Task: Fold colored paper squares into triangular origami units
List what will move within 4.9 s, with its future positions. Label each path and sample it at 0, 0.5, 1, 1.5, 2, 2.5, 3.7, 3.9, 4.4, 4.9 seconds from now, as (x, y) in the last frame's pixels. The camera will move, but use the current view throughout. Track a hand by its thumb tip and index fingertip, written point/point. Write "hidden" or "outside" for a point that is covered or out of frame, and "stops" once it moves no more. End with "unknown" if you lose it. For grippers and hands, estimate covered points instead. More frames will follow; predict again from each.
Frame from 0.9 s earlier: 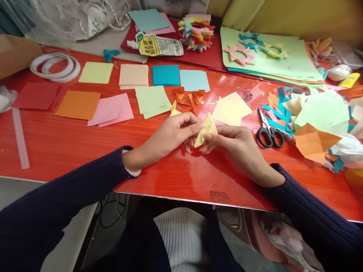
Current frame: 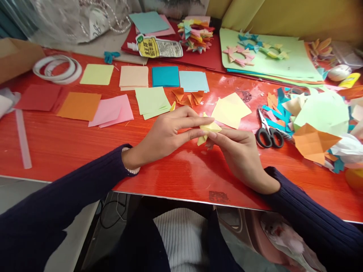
folded yellow origami unit: (208, 130) (210, 134) (206, 126) (207, 130) (200, 136) (201, 134) (199, 135) (198, 132) (202, 135) (203, 135)
left hand: (205, 132)/(220, 121) (205, 133)/(219, 129) (203, 126)/(204, 128) (210, 132)/(202, 137) (207, 138)/(194, 143) (208, 137)/(196, 143) (208, 135)/(196, 143) (207, 128)/(191, 140) (207, 132)/(195, 142) (206, 132)/(193, 142)
right hand: (209, 134)/(207, 147) (211, 139)/(209, 147) (219, 129)/(209, 134) (201, 138)/(197, 149) (195, 147)/(197, 158) (196, 146)/(200, 157) (204, 143)/(201, 156) (202, 141)/(198, 154) (202, 143)/(203, 157) (203, 140)/(205, 157)

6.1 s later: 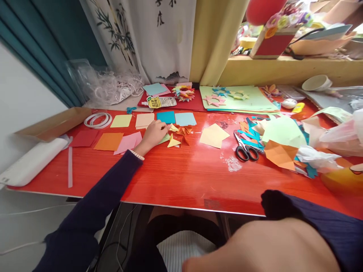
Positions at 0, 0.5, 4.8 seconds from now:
pale yellow paper square: (213, 136) (213, 136) (207, 141)
left hand: (171, 125)/(166, 133) (166, 120)/(164, 126) unknown

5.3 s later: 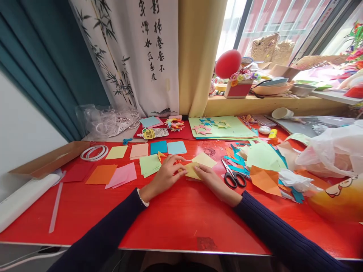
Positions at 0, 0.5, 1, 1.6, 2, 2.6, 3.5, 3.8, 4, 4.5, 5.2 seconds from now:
pale yellow paper square: (192, 170) (191, 174) (191, 171) (191, 169) (191, 169) (191, 169) (195, 166) (193, 165) (193, 164) (188, 162) (190, 172)
left hand: (187, 171)/(186, 172) (188, 172)/(187, 171) (188, 172)/(186, 176) (186, 170)/(187, 172) (187, 169)/(187, 172) (187, 170)/(187, 175) (188, 170)/(190, 174) (187, 169)/(189, 174) (186, 169)/(188, 173) (177, 166)/(180, 166) (184, 170)/(182, 175)
right hand: (194, 166)/(188, 169) (188, 177)/(186, 177) (190, 173)/(191, 175) (191, 169)/(190, 173) (191, 169)/(189, 173) (191, 170)/(190, 173) (189, 172)/(195, 185) (195, 167)/(206, 180) (197, 165)/(207, 177) (211, 152)/(197, 161) (198, 163)/(195, 170)

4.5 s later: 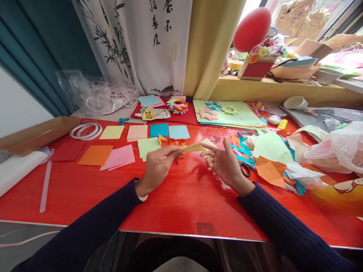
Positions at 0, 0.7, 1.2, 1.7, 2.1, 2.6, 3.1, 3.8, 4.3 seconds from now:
pale yellow paper square: (194, 148) (195, 159) (195, 152) (193, 153) (200, 157) (195, 157) (192, 161) (193, 164) (193, 159)
left hand: (182, 152)/(185, 152) (188, 156)/(185, 162) (187, 153)/(187, 148) (186, 152)/(187, 154) (184, 162)/(197, 148) (189, 158)/(189, 161) (190, 158)/(188, 158) (191, 159)/(189, 159) (190, 159)/(186, 164)
right hand: (220, 138)/(202, 148) (205, 150)/(201, 157) (198, 155)/(196, 160) (201, 154)/(207, 165) (204, 151)/(197, 153) (199, 157)/(193, 159) (192, 165)/(188, 167) (193, 164)/(190, 169) (197, 158)/(194, 161)

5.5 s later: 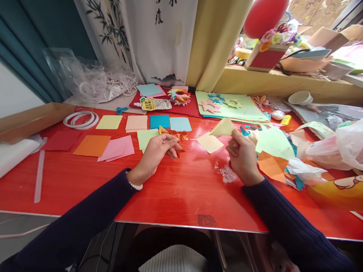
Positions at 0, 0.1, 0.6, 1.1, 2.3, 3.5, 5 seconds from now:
pale yellow paper square: (224, 128) (212, 131) (196, 138) (194, 162) (185, 168) (183, 163) (184, 163)
left hand: (181, 139)/(180, 143) (181, 136)/(183, 140) (187, 147)/(188, 145) (185, 147)/(187, 156) (172, 173)/(181, 172) (171, 172)/(185, 174) (174, 175)/(183, 179)
right hand: (232, 129)/(239, 144) (225, 132)/(231, 145) (226, 132)/(221, 139) (206, 150)/(198, 140) (197, 180)/(190, 178) (189, 171)/(190, 173) (189, 173)/(192, 166)

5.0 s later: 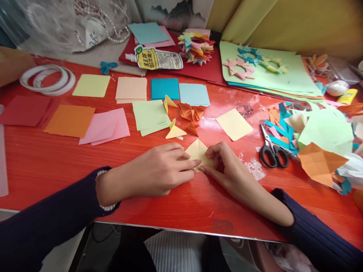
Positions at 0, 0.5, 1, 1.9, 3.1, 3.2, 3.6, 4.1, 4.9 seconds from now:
pale yellow paper square: (198, 153) (199, 155) (200, 158) (196, 165) (198, 158) (197, 158) (198, 157) (195, 160) (194, 157)
left hand: (184, 171)/(195, 176) (179, 171)/(194, 176) (185, 172)/(197, 173) (181, 172)/(193, 172) (170, 167)/(193, 170) (170, 167)/(193, 171) (167, 167)/(193, 171) (169, 159)/(180, 156) (168, 170)/(189, 170)
right hand: (202, 166)/(208, 158) (200, 170)/(206, 158) (207, 173)/(207, 160) (208, 187)/(199, 171) (202, 200)/(190, 189) (200, 204)/(186, 191) (201, 201)/(184, 186) (204, 201)/(185, 180) (209, 184)/(193, 177)

